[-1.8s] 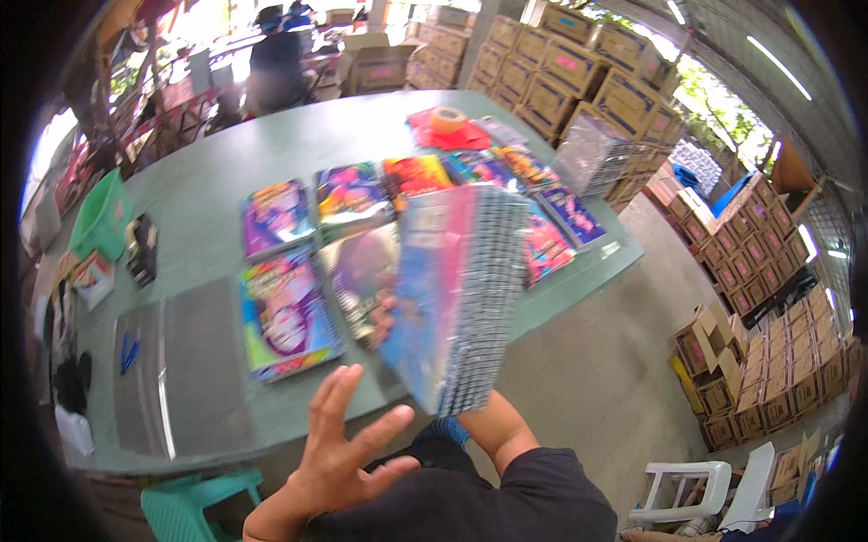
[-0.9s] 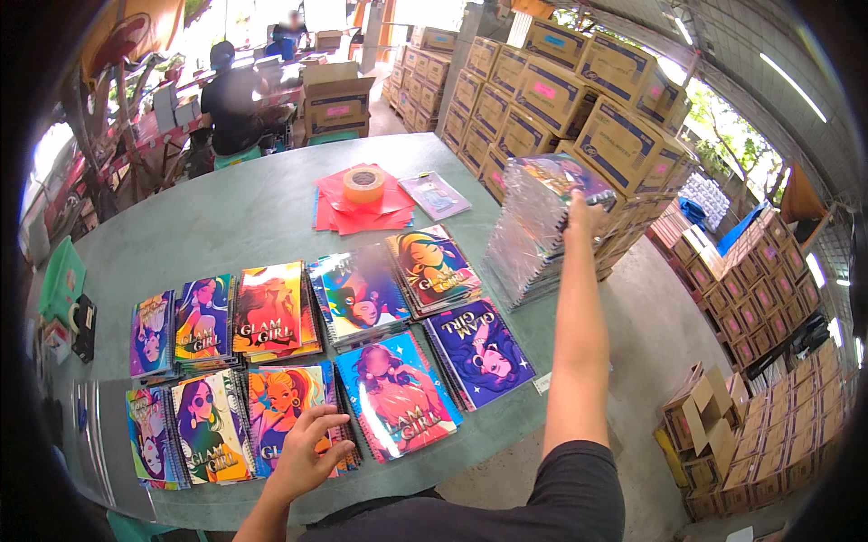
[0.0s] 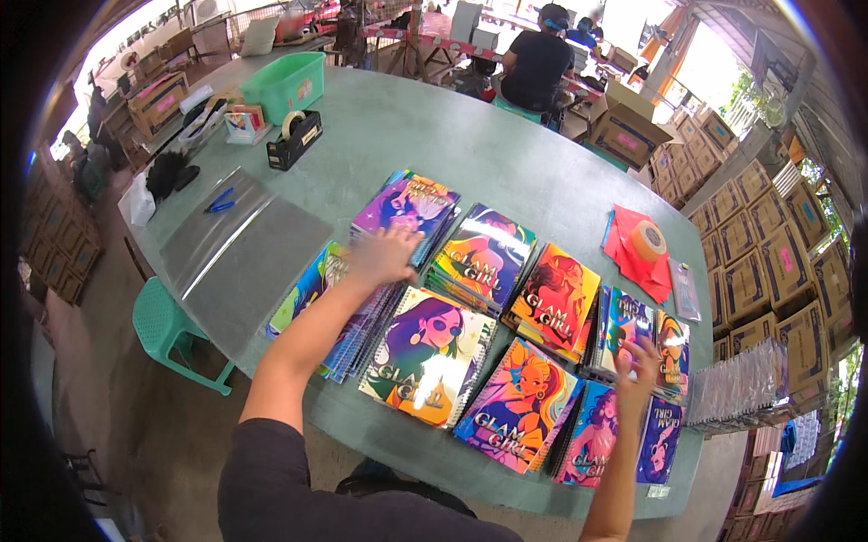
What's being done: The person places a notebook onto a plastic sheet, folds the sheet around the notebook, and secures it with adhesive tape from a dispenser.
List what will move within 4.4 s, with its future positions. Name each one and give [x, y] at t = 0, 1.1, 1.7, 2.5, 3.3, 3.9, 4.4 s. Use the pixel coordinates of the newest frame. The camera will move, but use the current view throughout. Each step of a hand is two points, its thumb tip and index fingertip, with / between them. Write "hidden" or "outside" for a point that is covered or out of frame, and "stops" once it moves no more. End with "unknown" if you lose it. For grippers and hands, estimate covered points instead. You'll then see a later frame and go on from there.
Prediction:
stack of blue-pink spiral notebooks: hidden [528, 377] [529, 407] [592, 422] [587, 431] [648, 456] [640, 464]
left hand: [412, 256]/[409, 230] [486, 371]/[469, 354] [504, 415]/[486, 402] [540, 392]/[562, 376] [537, 349]/[528, 319] [575, 271]/[570, 257] [563, 448]/[554, 411]
right hand: [626, 363]/[631, 347] [574, 401]/[581, 380] [567, 395]/[560, 386] [617, 431]/[614, 419] [616, 439]/[610, 420] [668, 467]/[660, 449] [662, 473]/[658, 456]

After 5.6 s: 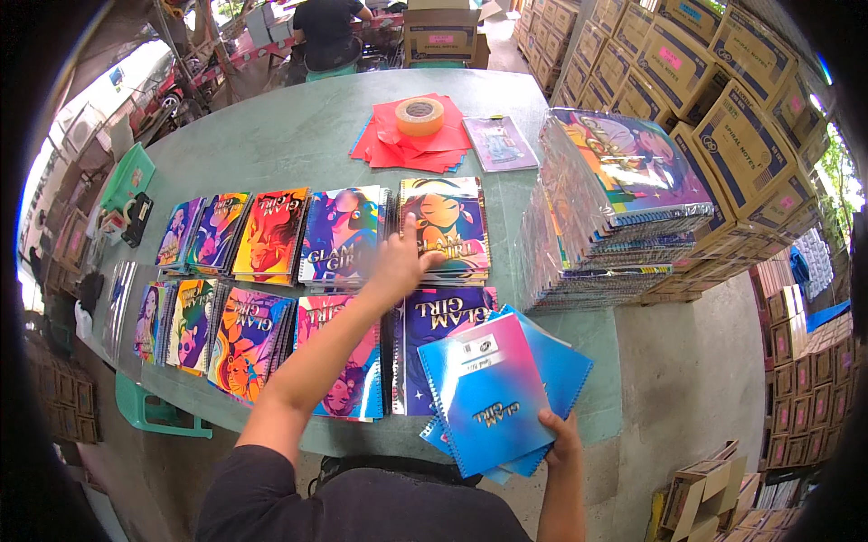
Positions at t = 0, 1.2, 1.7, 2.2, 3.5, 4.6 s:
stack of blue-pink spiral notebooks: [495, 393] [431, 475] [169, 451] [94, 341] [103, 317] [125, 309]
left hand: [443, 271]/[413, 229] [288, 360]/[289, 337] [149, 450]/[158, 437] [89, 368]/[85, 342] [105, 330]/[105, 304] [114, 331]/[129, 325]
right hand: [549, 414]/[542, 388] [464, 504]/[468, 465] [181, 434]/[190, 437] [99, 354]/[104, 320] [101, 333]/[112, 306] [121, 329]/[143, 330]

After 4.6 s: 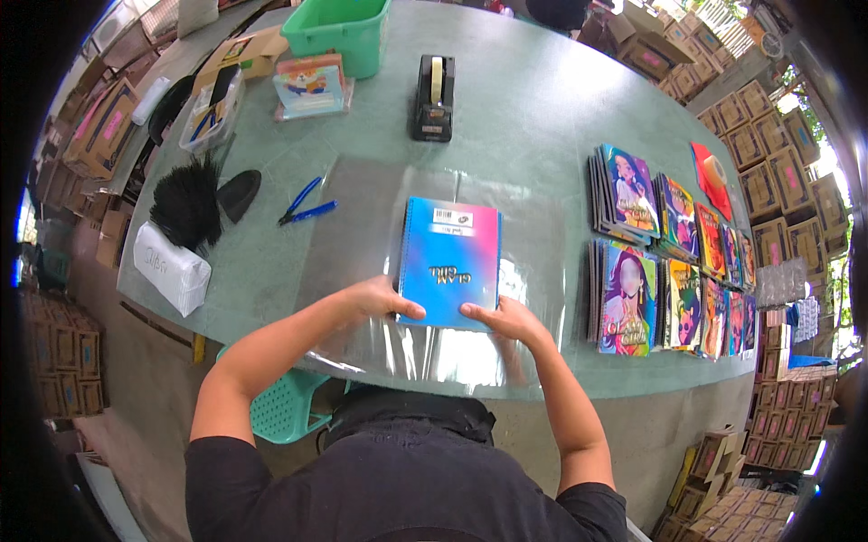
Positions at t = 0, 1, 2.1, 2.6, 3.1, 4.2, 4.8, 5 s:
left hand: [424, 315]/[423, 292] [532, 364]/[522, 356] [478, 352]/[475, 351] [450, 368]/[440, 330] [421, 228]/[404, 199] [482, 232]/[499, 228] [470, 203]/[490, 192] [492, 204]/[502, 194]
right hand: [460, 310]/[476, 303] [583, 350]/[570, 366] [539, 334]/[541, 329] [542, 276]/[541, 270] [531, 269]/[538, 288] [439, 285]/[451, 276] [451, 276]/[463, 257] [428, 279]/[452, 248]

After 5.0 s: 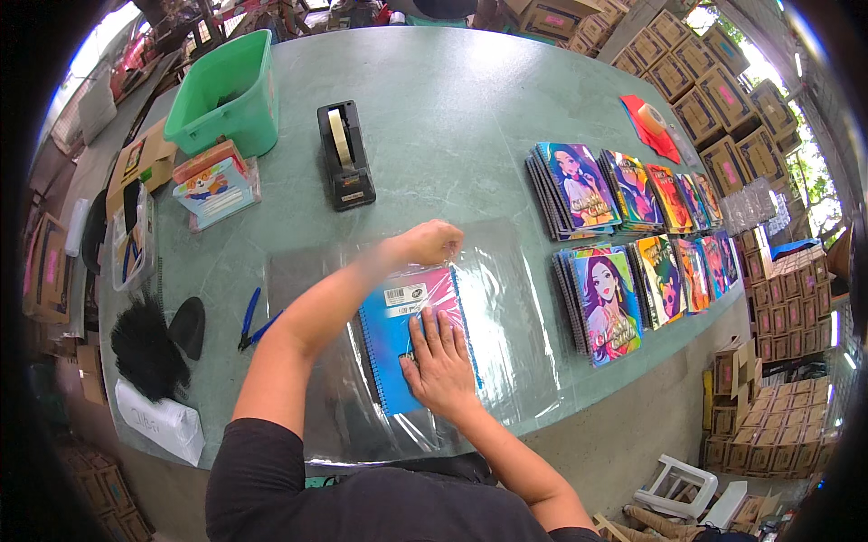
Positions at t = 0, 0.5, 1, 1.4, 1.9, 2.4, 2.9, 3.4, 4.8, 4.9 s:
stack of blue-pink spiral notebooks: [415, 339] [417, 336] [419, 337] [423, 334] [424, 331] [428, 330] [421, 335] [424, 341] [480, 388] [486, 414]
clear plastic sheet: [414, 339] [390, 347] [392, 359] [421, 350] [423, 343] [429, 336] [422, 340] [425, 347] [474, 380] [478, 391]
left hand: [446, 252]/[453, 238] [310, 286]/[303, 276] [339, 367]/[335, 354] [435, 348]/[423, 349] [437, 357]/[424, 354] [440, 363]/[427, 359] [351, 155]/[346, 169] [424, 305]/[405, 301] [451, 455]/[454, 446] [463, 464]/[469, 447]
right hand: [406, 360]/[420, 320] [408, 351]/[423, 310] [441, 355]/[416, 305] [440, 364]/[416, 305] [363, 280]/[332, 262] [459, 338]/[430, 325] [439, 349]/[438, 327] [441, 353]/[440, 275] [470, 320]/[463, 306] [475, 318]/[471, 305]

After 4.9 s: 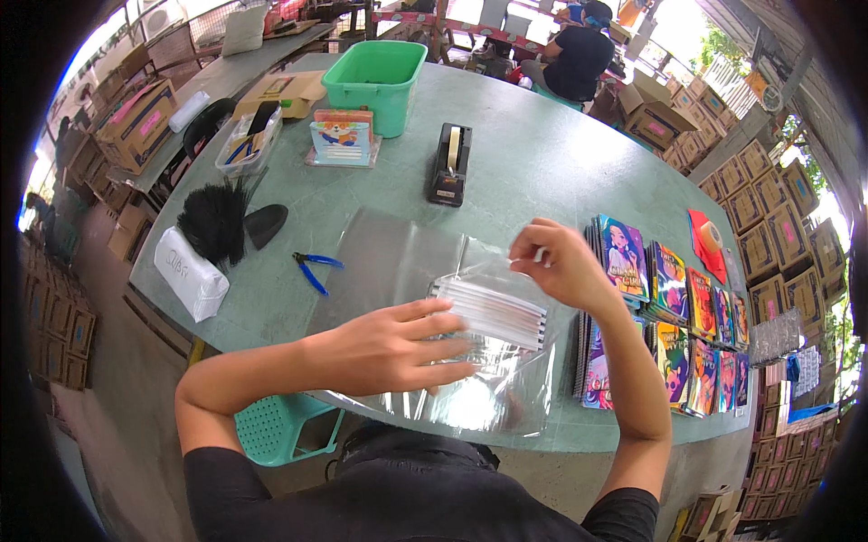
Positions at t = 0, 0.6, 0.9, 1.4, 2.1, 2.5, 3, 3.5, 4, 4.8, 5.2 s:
stack of blue-pink spiral notebooks: [488, 318] [496, 322] [487, 318] [487, 320] [482, 315] [486, 315] [485, 318] [487, 317] [480, 331] [480, 312] [463, 320]
clear plastic sheet: [486, 322] [496, 322] [489, 322] [483, 330] [481, 323] [486, 318] [487, 310] [487, 317] [480, 331] [477, 321] [458, 333]
left hand: [448, 377]/[460, 365] [460, 339]/[483, 323] [465, 408]/[488, 402] [493, 317]/[496, 312] [424, 337]/[444, 316] [479, 330]/[482, 310] [466, 303]/[480, 281] [447, 329]/[463, 314] [457, 165]/[449, 176] [475, 338]/[465, 346] [542, 378]/[546, 375]
right hand: [503, 273]/[503, 262] [532, 367]/[559, 340] [512, 350]/[516, 328] [501, 351]/[492, 325] [500, 353]/[481, 330] [507, 344]/[508, 294] [506, 315]/[507, 294] [494, 355]/[494, 335] [495, 361]/[492, 345] [505, 339]/[497, 324] [460, 327]/[458, 258]

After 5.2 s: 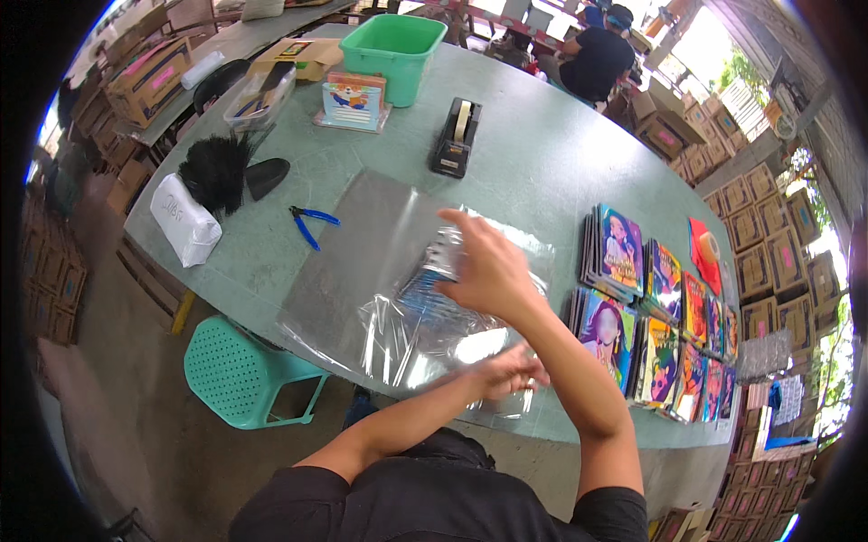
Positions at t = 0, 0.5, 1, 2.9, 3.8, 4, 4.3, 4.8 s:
stack of blue-pink spiral notebooks: [454, 285] [477, 287] [480, 287] [492, 289] [475, 288] [477, 283] [476, 279] [485, 292]
clear plastic sheet: [448, 298] [477, 290] [489, 289] [491, 293] [475, 288] [481, 286] [479, 281] [486, 284]
left hand: [529, 357]/[534, 356] [462, 249]/[467, 248] [473, 345]/[505, 301] [488, 287]/[495, 285] [462, 308]/[474, 293] [465, 319]/[473, 276] [472, 301]/[462, 210] [468, 281]/[475, 259]
right hand: [450, 288]/[455, 215] [521, 281]/[518, 266] [509, 342]/[542, 310] [499, 330]/[486, 298] [487, 336]/[488, 303] [483, 324]/[495, 304] [478, 306]/[498, 295] [499, 283]/[503, 270]

